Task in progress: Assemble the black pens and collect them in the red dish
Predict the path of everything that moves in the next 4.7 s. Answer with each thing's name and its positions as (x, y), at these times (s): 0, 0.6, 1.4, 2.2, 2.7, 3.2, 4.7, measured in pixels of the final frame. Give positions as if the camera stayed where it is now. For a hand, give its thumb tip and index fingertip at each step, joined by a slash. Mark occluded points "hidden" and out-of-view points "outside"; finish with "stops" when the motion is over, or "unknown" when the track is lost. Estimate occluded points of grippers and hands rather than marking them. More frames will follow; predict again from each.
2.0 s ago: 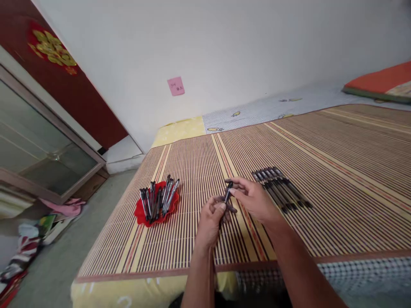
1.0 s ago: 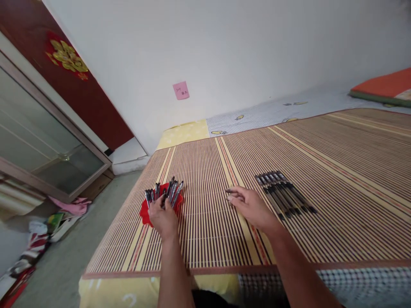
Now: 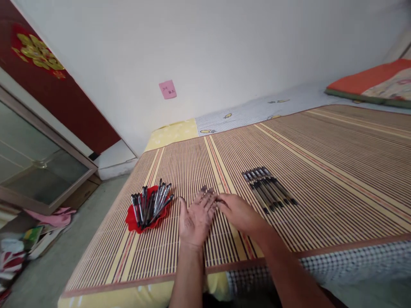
black pen barrel: (259, 198) (259, 198) (259, 198) (243, 201) (220, 197) (219, 197) (222, 205)
thin pen refill: hidden hidden hidden (247, 199) (247, 199) (247, 200) (236, 193)
left hand: (183, 195)/(204, 188) (191, 198)/(194, 195) (194, 199)/(196, 196) (197, 199)/(201, 198) (225, 205)/(224, 203) (222, 203)/(218, 202) (224, 202)/(221, 203)
right hand: (221, 202)/(215, 202) (212, 220)/(212, 218) (264, 195)/(259, 197) (251, 199)/(249, 200) (220, 201)/(219, 202) (252, 198)/(251, 199) (242, 177)/(241, 178)

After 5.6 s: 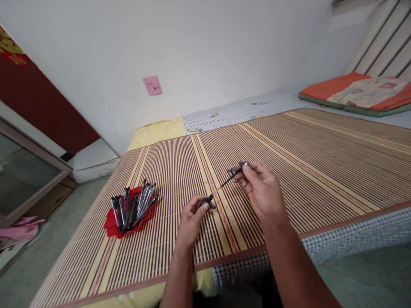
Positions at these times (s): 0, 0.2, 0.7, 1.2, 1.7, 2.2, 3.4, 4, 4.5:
thin pen refill: (229, 179) (228, 179) (225, 185) (211, 191) hidden hidden hidden hidden hidden
right hand: (243, 165)/(241, 166) (241, 166)/(240, 166) (234, 171)/(231, 170) (217, 189)/(211, 184) (215, 188)/(209, 184) (213, 185)/(214, 190) (217, 183)/(213, 186) (215, 186)/(216, 188) (215, 188)/(212, 188)

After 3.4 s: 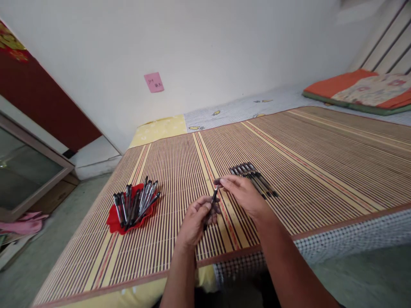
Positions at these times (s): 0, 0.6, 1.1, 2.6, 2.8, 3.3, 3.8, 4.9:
black pen barrel: (210, 210) (210, 210) (210, 210) (212, 211) (213, 213) (201, 207) (196, 205) (200, 204)
black and clear pen cap: (232, 171) (232, 171) (232, 171) (232, 171) (232, 171) (232, 171) (228, 171) (216, 181)
left hand: (214, 203)/(217, 201) (214, 203)/(217, 201) (214, 203)/(217, 201) (216, 204)/(218, 201) (219, 207)/(218, 202) (208, 198)/(201, 197) (201, 196)/(195, 196) (205, 197)/(204, 196)
right hand: (220, 180)/(215, 183) (217, 183)/(218, 185) (218, 185)/(214, 185) (217, 186)/(218, 189) (217, 186)/(218, 190) (217, 185)/(214, 183) (225, 181)/(226, 178) (217, 184)/(216, 181)

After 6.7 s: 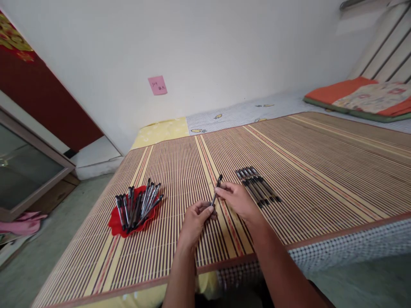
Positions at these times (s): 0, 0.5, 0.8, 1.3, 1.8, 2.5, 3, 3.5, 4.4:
black pen barrel: (213, 201) (215, 203) (213, 202) (157, 195) (128, 208) hidden hidden hidden hidden
black and clear pen cap: (219, 181) (222, 182) (219, 182) (160, 178) (128, 194) hidden hidden hidden hidden
black pen barrel: (255, 196) (255, 196) (255, 196) (255, 196) (255, 196) (255, 196) hidden hidden (233, 204)
left hand: (215, 207)/(213, 208) (217, 207)/(217, 210) (216, 208)/(215, 210) (161, 203)/(162, 202) (133, 214)/(126, 206) (177, 193)/(177, 208) (172, 194)/(183, 197) (174, 195)/(184, 197) (178, 195)/(185, 199)
right hand: (215, 188)/(217, 193) (219, 183)/(220, 190) (217, 184)/(218, 191) (210, 194)/(209, 192) (209, 197)/(207, 195) (207, 203)/(205, 203) (252, 187)/(248, 185) (250, 193)/(250, 194) (243, 199)/(243, 199)

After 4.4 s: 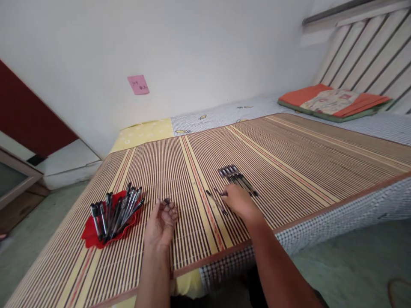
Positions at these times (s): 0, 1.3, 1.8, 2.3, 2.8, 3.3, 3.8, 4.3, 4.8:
black pen barrel: (216, 203) (182, 203) (179, 206) (181, 206) (185, 206) (185, 206) (190, 208) (194, 209) (194, 210)
thin pen refill: (221, 200) (219, 197) (198, 190) (196, 194) (202, 193) (201, 195) (209, 192) (216, 179) (215, 181)
left hand: (160, 199)/(167, 201) (185, 205)/(184, 201) (193, 204)/(191, 203) (196, 207)/(193, 206) (199, 210)/(195, 208) (200, 210)/(196, 208) (191, 200)/(202, 202) (199, 204)/(207, 205) (199, 204)/(207, 205)
right hand: (225, 197)/(225, 197) (225, 200)/(225, 199) (199, 197)/(199, 197) (198, 193)/(199, 192) (204, 185)/(202, 183) (203, 186)/(200, 184) (215, 176)/(216, 178) (231, 167)/(230, 168) (228, 168)/(227, 168)

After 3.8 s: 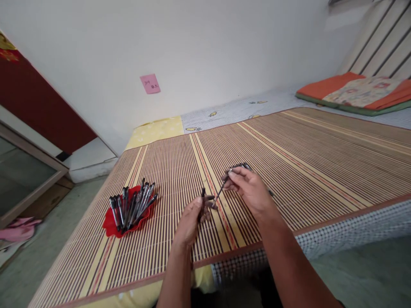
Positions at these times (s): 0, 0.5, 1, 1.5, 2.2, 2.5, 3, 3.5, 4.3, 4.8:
black pen barrel: (202, 204) (206, 206) (206, 206) (207, 206) stops
thin pen refill: (221, 189) (229, 176) (228, 178) (229, 179) (230, 178) (229, 179) (228, 180) (230, 182) (213, 189) hidden
left hand: (203, 196)/(213, 199) (210, 200)/(218, 202) (211, 201)/(218, 203) (212, 202)/(219, 202) (213, 203)/(218, 202) (212, 203)/(218, 202) (213, 203)/(217, 202) (214, 204)/(218, 203) (211, 201)/(219, 206) (213, 204)/(220, 205)
right hand: (228, 173)/(228, 175) (245, 164)/(244, 165) (242, 165)/(241, 165) (242, 165)/(241, 165) (242, 165)/(241, 165) (242, 166)/(240, 165) (241, 168)/(238, 166) (240, 168)/(238, 167) (221, 187)/(214, 184) (220, 188)/(212, 184)

